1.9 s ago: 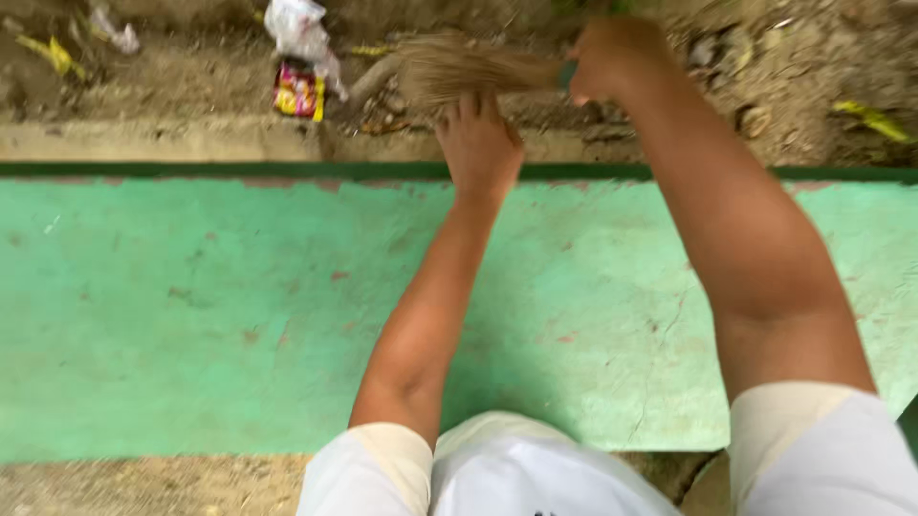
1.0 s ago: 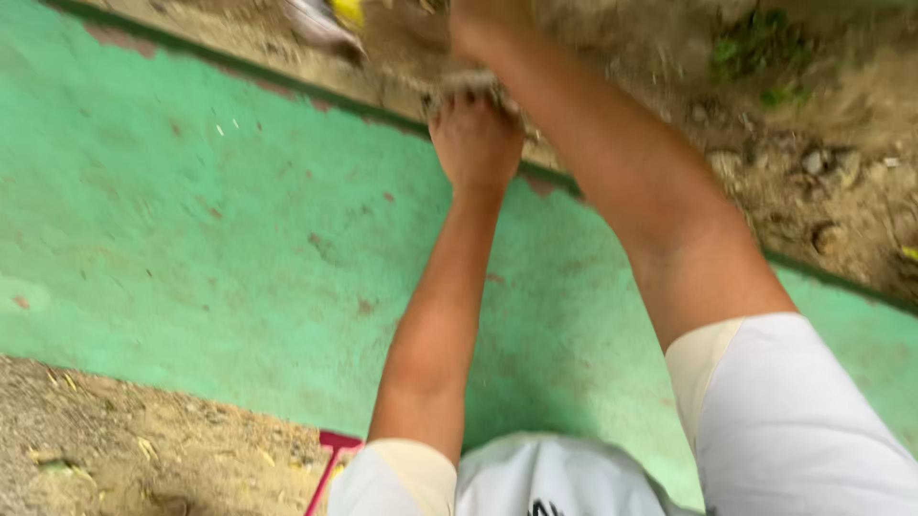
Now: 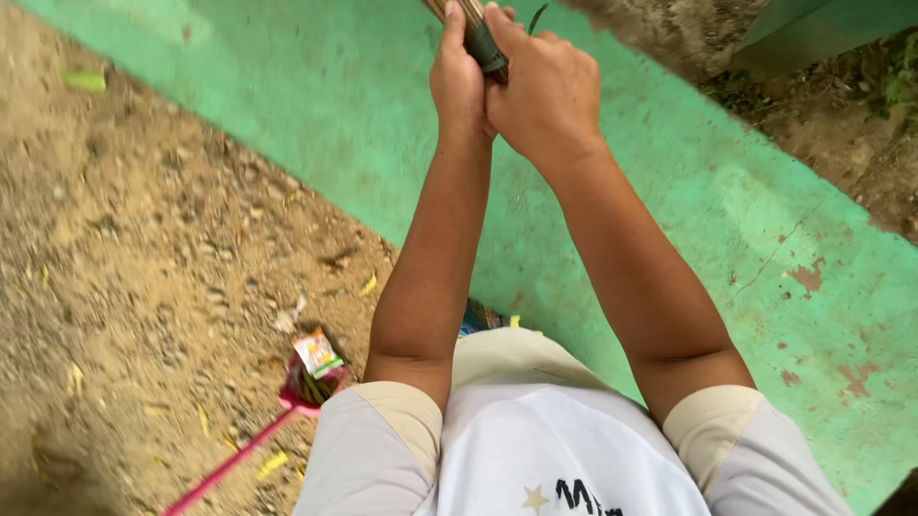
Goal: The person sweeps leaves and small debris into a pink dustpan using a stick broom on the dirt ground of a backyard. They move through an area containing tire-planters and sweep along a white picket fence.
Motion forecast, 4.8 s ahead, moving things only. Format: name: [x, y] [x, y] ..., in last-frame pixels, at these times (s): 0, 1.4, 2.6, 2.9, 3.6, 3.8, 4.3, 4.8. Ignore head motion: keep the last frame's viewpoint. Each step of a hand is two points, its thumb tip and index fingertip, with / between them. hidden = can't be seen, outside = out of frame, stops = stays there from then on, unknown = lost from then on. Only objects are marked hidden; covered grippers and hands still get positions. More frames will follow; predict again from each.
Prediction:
stick broom: [470, 29] [371, 324] [326, 294] [277, 390] [331, 424] [406, 439] [417, 463] [356, 462]
pink long-handled dustpan: [294, 404] [284, 414] [326, 404] [332, 412] [364, 490] [382, 510] outside outside
white and orange snack packet: [317, 353] [317, 353] [316, 363] [306, 377] hidden hidden hidden hidden
clear plastic bag: hidden [285, 314] [285, 314] [299, 413] hidden hidden hidden hidden
left hand: [449, 12]/[490, 14] [195, 478]/[176, 477] [318, 470]/[325, 467] [332, 460]/[337, 456] outside outside outside outside
right hand: [502, 78]/[492, 14] [406, 358]/[412, 345] [351, 324]/[361, 309] [317, 367]/[316, 362] [369, 385]/[380, 382] [395, 412]/[402, 408] [410, 438]/[421, 434] [343, 430]/[355, 428]

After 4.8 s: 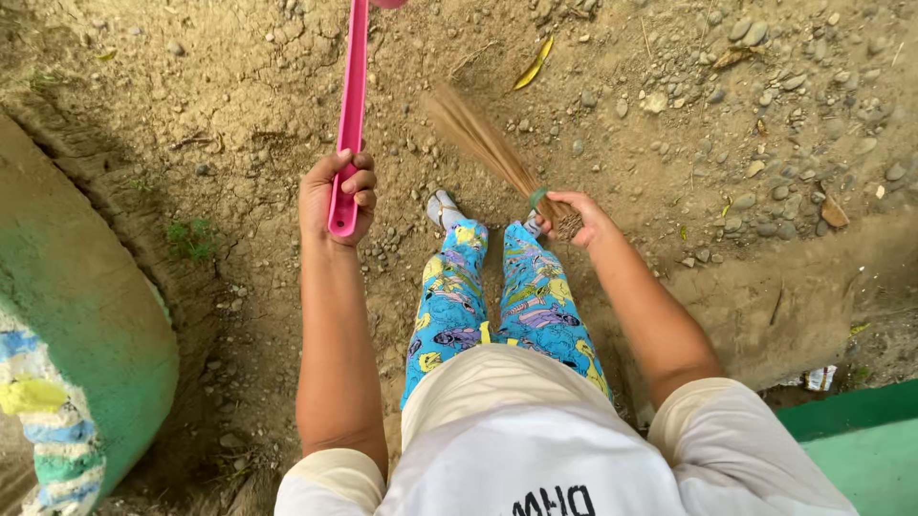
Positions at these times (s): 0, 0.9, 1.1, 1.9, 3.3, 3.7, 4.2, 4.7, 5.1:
stick broom: [498, 158] outside outside outside outside outside outside hidden hidden
pink long-handled dustpan: [353, 100] outside outside outside outside outside outside hidden hidden
left hand: [340, 157]/[350, 157] outside/[390, 3] outside outside outside outside outside unknown
right hand: [552, 193]/[542, 203] [605, 32]/[593, 43] [585, 56]/[570, 67] outside outside outside outside unknown

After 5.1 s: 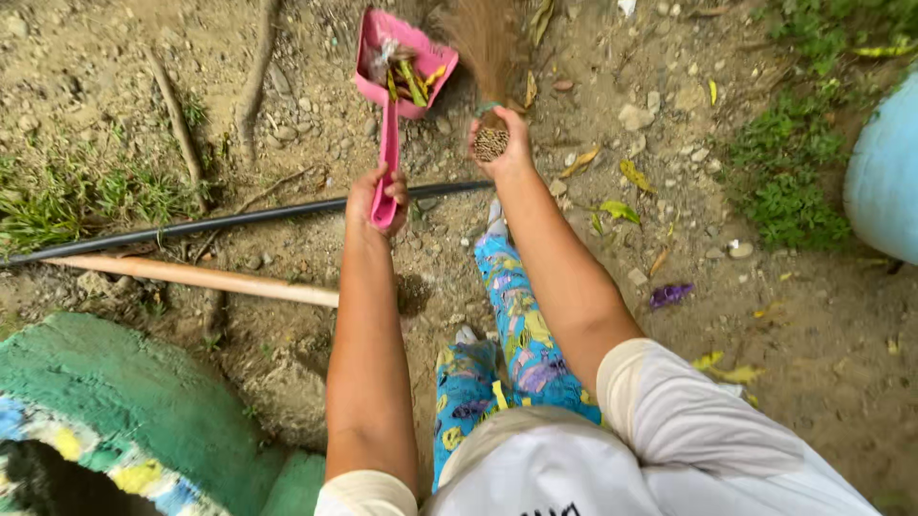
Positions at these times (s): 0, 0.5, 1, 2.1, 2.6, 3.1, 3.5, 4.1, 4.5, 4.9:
stick broom: [489, 72] [580, 49] [498, 67] [529, 91] [640, 180] [647, 91] outside outside outside [685, 119]
pink long-handled dustpan: [394, 97] [407, 69] [390, 63] [375, 75] outside outside outside outside outside outside
clear plastic bag: [382, 60] [398, 43] [380, 35] [382, 19] outside [685, 301] stops
left hand: [381, 166]/[390, 169] [354, 131]/[366, 134] [325, 130]/[335, 138] [311, 148]/[319, 154] [341, 89]/[350, 98] outside outside outside outside outside
right hand: [488, 109]/[477, 115] [573, 88]/[563, 92] [487, 113]/[474, 109] [488, 160]/[490, 153] [582, 214]/[577, 211] [631, 108]/[619, 107] outside [732, 65]/[713, 62] [618, 55]/[602, 53] [632, 152]/[636, 148]

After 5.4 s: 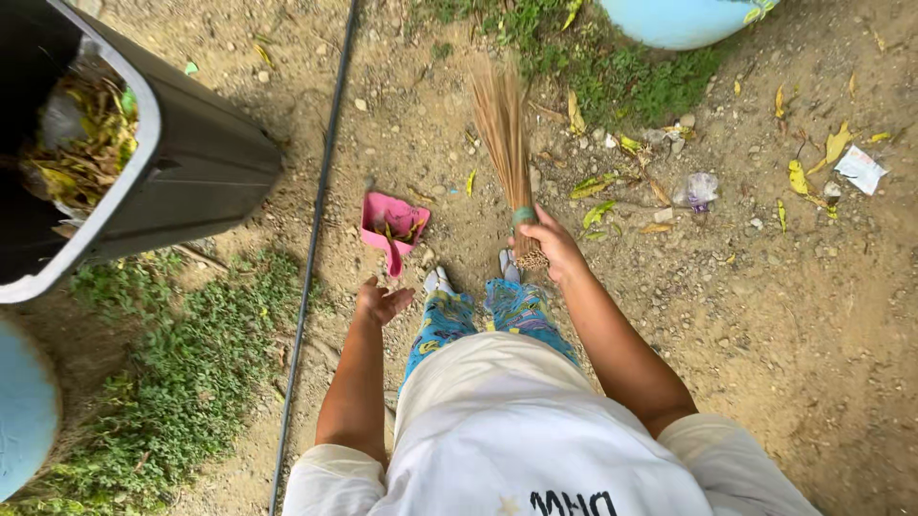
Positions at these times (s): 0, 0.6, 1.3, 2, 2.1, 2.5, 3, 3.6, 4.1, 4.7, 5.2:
stick broom: [509, 161] [377, 150] [369, 143] [459, 177] [473, 178] [498, 201] [455, 202] [457, 68] [356, 86] [300, 109] outside
pink long-handled dustpan: [392, 229] [392, 229] [392, 229] [392, 229] [392, 229] [388, 217] [388, 224] [340, 137] [250, 274] [199, 271] [193, 75]
left hand: [375, 273]/[392, 287] [415, 131]/[423, 143] [444, 184]/[457, 165] [406, 242]/[412, 244] [368, 258]/[374, 263] [396, 245]/[404, 247] [404, 251]/[408, 254] [384, 243]/[391, 245] [277, 298]/[238, 227] [306, 285]/[219, 289] [279, 108]/[174, 88]
right hand: [524, 228]/[524, 206] [727, 263]/[769, 160] [402, 272]/[388, 196] [523, 263]/[514, 229] [532, 251]/[528, 221] [497, 240]/[499, 242] [486, 253]/[493, 225] [504, 140]/[502, 92] [407, 149]/[380, 67] [382, 168]/[352, 105] outside

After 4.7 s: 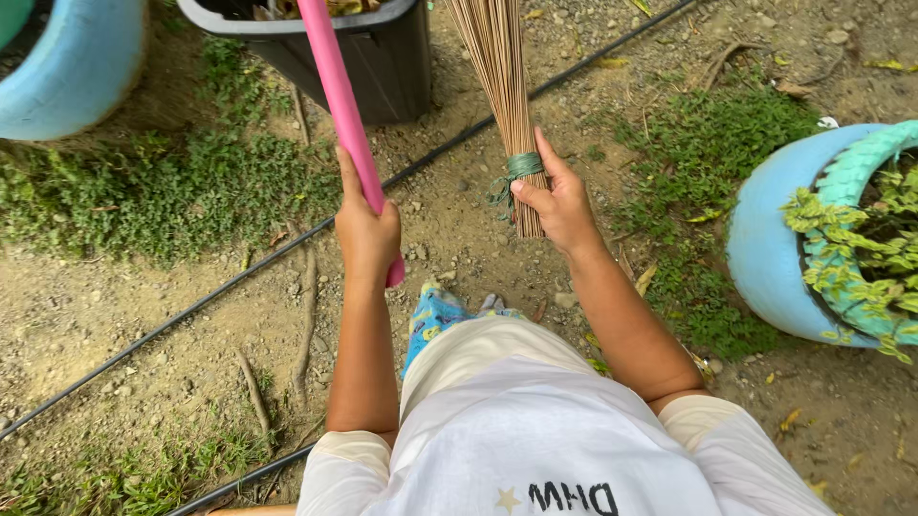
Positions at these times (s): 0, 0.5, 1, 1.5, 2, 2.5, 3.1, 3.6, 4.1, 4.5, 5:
stick broom: [506, 100] [645, 10] outside outside outside outside outside outside outside outside outside
pink long-handled dustpan: [347, 129] [474, 33] outside outside outside outside outside outside outside outside outside
left hand: [385, 207]/[334, 152] [498, 87]/[450, 15] outside outside outside outside outside outside outside outside outside
right hand: [517, 185]/[538, 130] [635, 76]/[655, 31] outside outside outside outside outside outside outside outside outside

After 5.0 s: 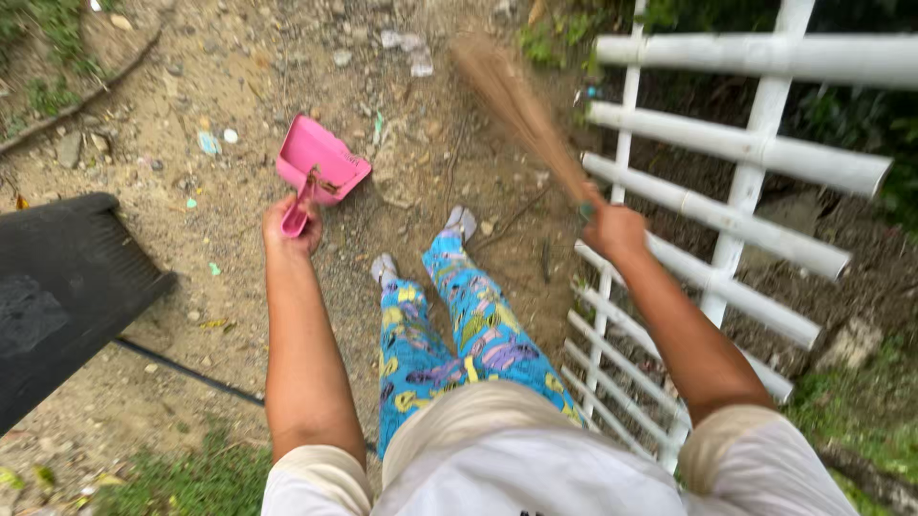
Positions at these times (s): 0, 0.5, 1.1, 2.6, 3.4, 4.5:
stick broom: [528, 122] [464, 123] [437, 131] [287, 231] [205, 195] [338, 247]
pink long-handled dustpan: [318, 169] [316, 163] [306, 163] [216, 282] [201, 314] [232, 354]
left hand: [292, 192]/[305, 187] [310, 184]/[313, 187] [322, 184]/[324, 187] [228, 309]/[234, 308] [219, 382]/[221, 372] [250, 389]/[259, 387]
right hand: [596, 232]/[590, 188] [570, 206]/[552, 169] [515, 227]/[509, 188] [363, 269]/[350, 245] [291, 183]/[282, 169] [399, 305]/[394, 277]

